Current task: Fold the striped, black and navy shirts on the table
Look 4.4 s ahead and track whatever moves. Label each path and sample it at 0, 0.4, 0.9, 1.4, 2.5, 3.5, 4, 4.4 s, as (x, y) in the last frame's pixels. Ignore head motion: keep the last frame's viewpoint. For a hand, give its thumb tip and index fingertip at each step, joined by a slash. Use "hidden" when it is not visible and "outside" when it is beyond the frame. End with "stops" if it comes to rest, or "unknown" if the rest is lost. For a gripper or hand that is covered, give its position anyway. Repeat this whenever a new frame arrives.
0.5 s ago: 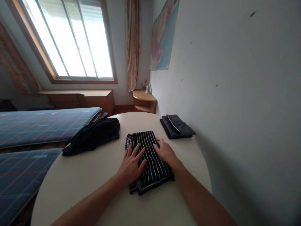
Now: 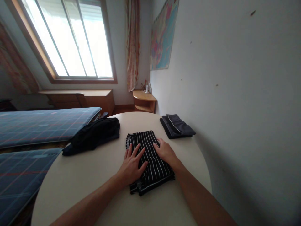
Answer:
black shirt with white stripes: (150, 161) (152, 159) (155, 152) (160, 148) (174, 117) (178, 121) (180, 123) (178, 124)
left hand: (146, 162)/(145, 148) (145, 158)/(146, 147) (145, 156)/(146, 144) (151, 150)/(152, 140) (140, 148)/(140, 139) (141, 147)/(141, 139) (140, 147)/(141, 139) (115, 133)/(112, 125)
right hand: (155, 144)/(156, 139) (158, 144)/(156, 137) (159, 139)/(162, 130) (163, 137)/(160, 133) (173, 107)/(171, 104) unknown

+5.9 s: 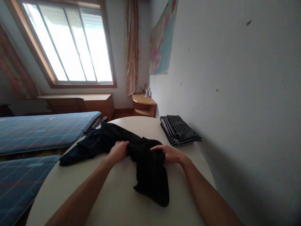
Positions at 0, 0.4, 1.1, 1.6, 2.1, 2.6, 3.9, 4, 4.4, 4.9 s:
black polo shirt: (143, 158) (146, 164) (150, 156) (153, 153) (149, 150) (142, 149) (145, 167) (145, 167) (144, 169) (143, 170)
left hand: (125, 150)/(130, 147) (136, 149)/(145, 142) (109, 139)/(105, 134) (145, 166)/(148, 148) (146, 152)/(143, 154) (137, 136)/(136, 142) (148, 149)/(148, 143) (146, 143)/(145, 140) (144, 140)/(144, 137) (145, 143)/(146, 140)
right hand: (158, 157)/(150, 151) (152, 159)/(149, 137) (158, 144)/(157, 131) (159, 142)/(157, 140) (161, 140)/(158, 140) (156, 147)/(155, 140) (167, 135)/(162, 132) (166, 133)/(163, 130) (161, 137)/(165, 127) (154, 146)/(156, 142)

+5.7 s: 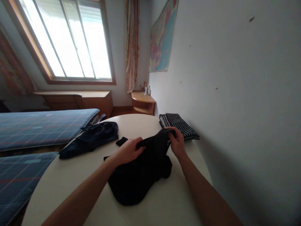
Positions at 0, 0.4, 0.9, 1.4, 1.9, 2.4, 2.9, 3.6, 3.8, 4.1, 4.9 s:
black polo shirt: (141, 168) (136, 169) (136, 170) (137, 165) (135, 168) (135, 163) (135, 166) (132, 158) (128, 155) (125, 163) (125, 165)
left hand: (143, 147)/(141, 148) (139, 142)/(140, 141) (138, 148)/(139, 148) (139, 135)/(140, 134) (137, 142)/(139, 145) (128, 127)/(130, 128) (127, 152)/(128, 146) (107, 117)/(109, 116) (95, 106)/(96, 104) (113, 119)/(111, 117) (134, 129)/(132, 131)
right hand: (167, 131)/(165, 129) (164, 133)/(160, 129) (173, 127)/(171, 125) (173, 127)/(171, 124) (167, 129)/(167, 126) (165, 130)/(166, 126) (176, 126)/(175, 122) (168, 129)/(169, 123) (164, 130)/(164, 124) (157, 134)/(155, 128) (154, 138)/(151, 130)

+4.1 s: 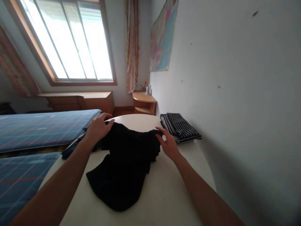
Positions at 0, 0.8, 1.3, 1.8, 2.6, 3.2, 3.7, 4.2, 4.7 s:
black polo shirt: (126, 163) (125, 166) (125, 160) (128, 156) (131, 162) (130, 163) (131, 163) (134, 161) (137, 155)
left hand: (113, 119)/(112, 117) (134, 129)/(132, 131) (123, 116)/(123, 116) (121, 105)/(121, 104) (126, 137)/(122, 133) (114, 145)/(112, 138) (115, 148)/(118, 146) (117, 147)/(121, 136) (114, 147)/(113, 133)
right hand: (157, 134)/(156, 128) (155, 138)/(152, 130) (153, 140)/(153, 143) (158, 135)/(158, 134) (164, 138)/(160, 132) (152, 154)/(155, 146) (156, 146)/(155, 145) (151, 145)/(158, 145) (163, 135)/(161, 134)

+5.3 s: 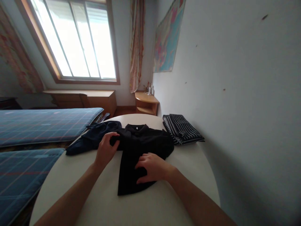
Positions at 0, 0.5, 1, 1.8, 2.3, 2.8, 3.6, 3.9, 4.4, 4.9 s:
black polo shirt: (140, 153) (139, 145) (139, 148) (147, 155) (145, 152) (146, 146) (142, 161) (135, 170) stops
left hand: (117, 139)/(116, 135) (104, 135)/(105, 131) (121, 143)/(121, 136) (119, 140)/(117, 139) (127, 155)/(130, 149) (137, 163)/(138, 152) (126, 170)/(131, 178) (125, 143)/(127, 141) (117, 146)/(114, 140) (113, 140)/(110, 137)
right hand: (136, 183)/(136, 170) (163, 141)/(164, 142) (163, 142)/(156, 135) (166, 133)/(164, 132) (152, 154)/(150, 151) (158, 136)/(157, 137) (157, 141)/(155, 143) (153, 151)/(150, 141) (147, 151)/(148, 144) (145, 152)/(147, 145)

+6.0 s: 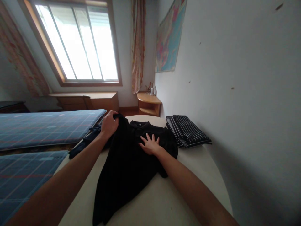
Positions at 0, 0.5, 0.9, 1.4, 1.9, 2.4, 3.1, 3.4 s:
black polo shirt: (133, 159) (135, 149) (139, 146) (139, 145) (138, 143) (137, 143) (138, 142) (138, 140)
left hand: (117, 117)/(117, 114) (121, 129)/(120, 120) (139, 160)/(136, 146) (135, 162)/(134, 149) (136, 162)/(137, 162) (132, 159)/(137, 159) (138, 160)/(138, 161) (136, 155)/(136, 155)
right hand: (138, 143)/(141, 137) (142, 135)/(143, 133) (149, 143)/(149, 138) (172, 156)/(163, 149) (169, 152)/(166, 152) (167, 144)/(165, 144) (167, 146)/(165, 144) (162, 149)/(161, 148)

